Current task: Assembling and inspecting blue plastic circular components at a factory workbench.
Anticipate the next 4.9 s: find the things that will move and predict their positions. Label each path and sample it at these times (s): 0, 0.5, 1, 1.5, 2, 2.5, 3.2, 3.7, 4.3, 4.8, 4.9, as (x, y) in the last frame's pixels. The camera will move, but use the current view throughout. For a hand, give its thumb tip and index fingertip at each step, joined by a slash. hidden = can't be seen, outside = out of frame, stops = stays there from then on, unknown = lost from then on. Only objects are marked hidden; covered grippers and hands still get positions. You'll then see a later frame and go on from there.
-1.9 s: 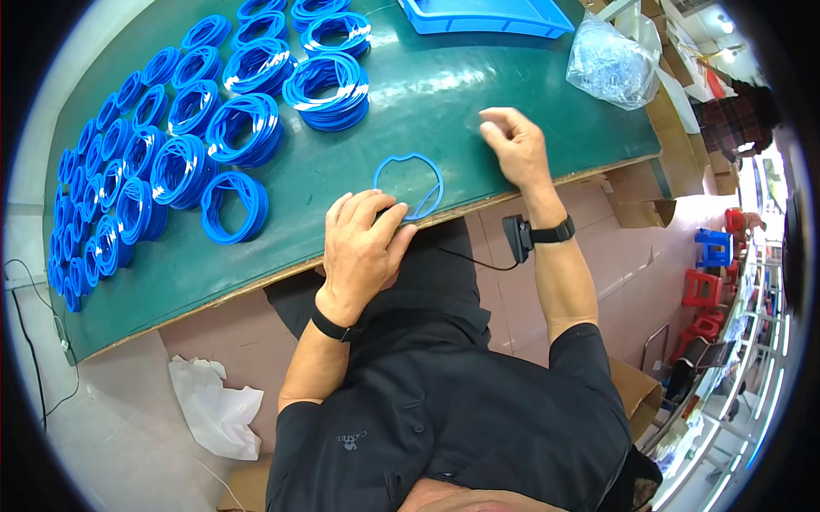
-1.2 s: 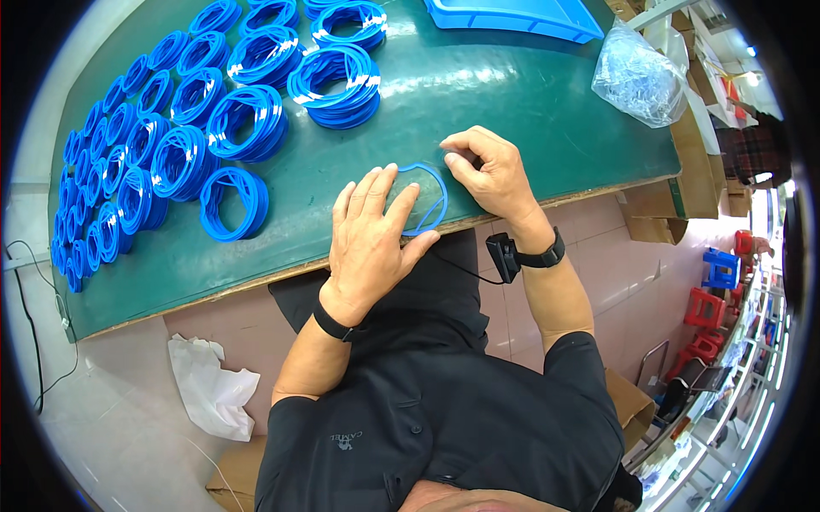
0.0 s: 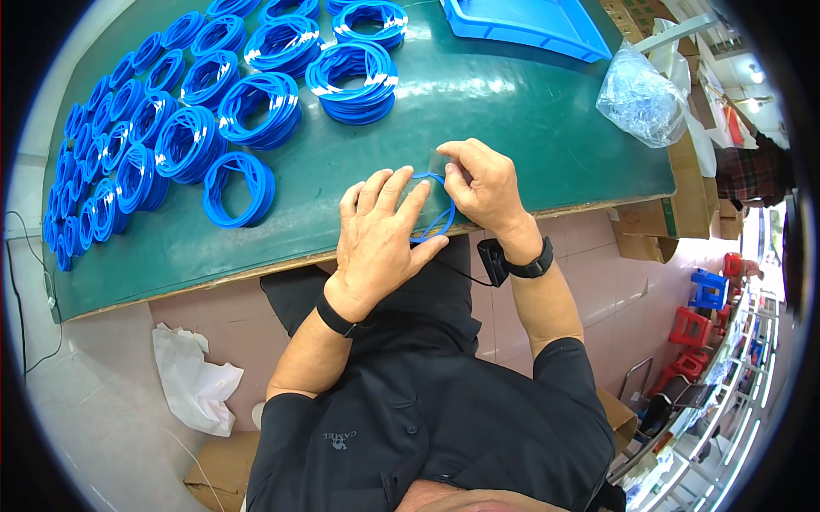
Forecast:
small clear plastic bag: (445, 163) (438, 163) (429, 162) stops
right hand: (452, 163)/(443, 151) (446, 165)/(437, 152) (427, 164)/(424, 150) (427, 166)/(424, 155) stops

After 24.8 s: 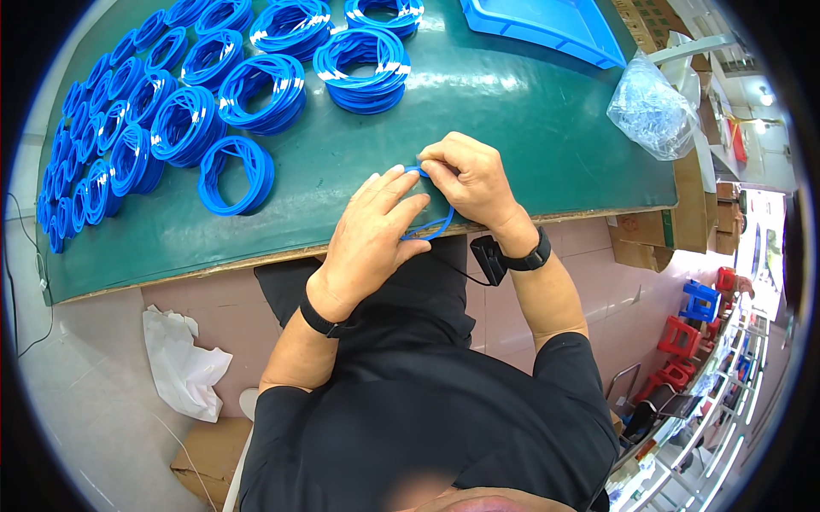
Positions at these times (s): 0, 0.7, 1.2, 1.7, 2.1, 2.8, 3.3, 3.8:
blue plastic ring: (419, 204) (414, 204) (405, 205) (412, 204) (396, 211) (386, 199) (383, 200) (411, 211)
small clear plastic bag: (425, 157) (457, 140) stops
right hand: (428, 161)/(426, 159) (442, 139)/(445, 114) (420, 185)/(422, 178) (423, 181)/(422, 175) (407, 187)/(414, 188) (396, 182)/(405, 184) (393, 183)/(402, 186) (422, 188)/(424, 184)

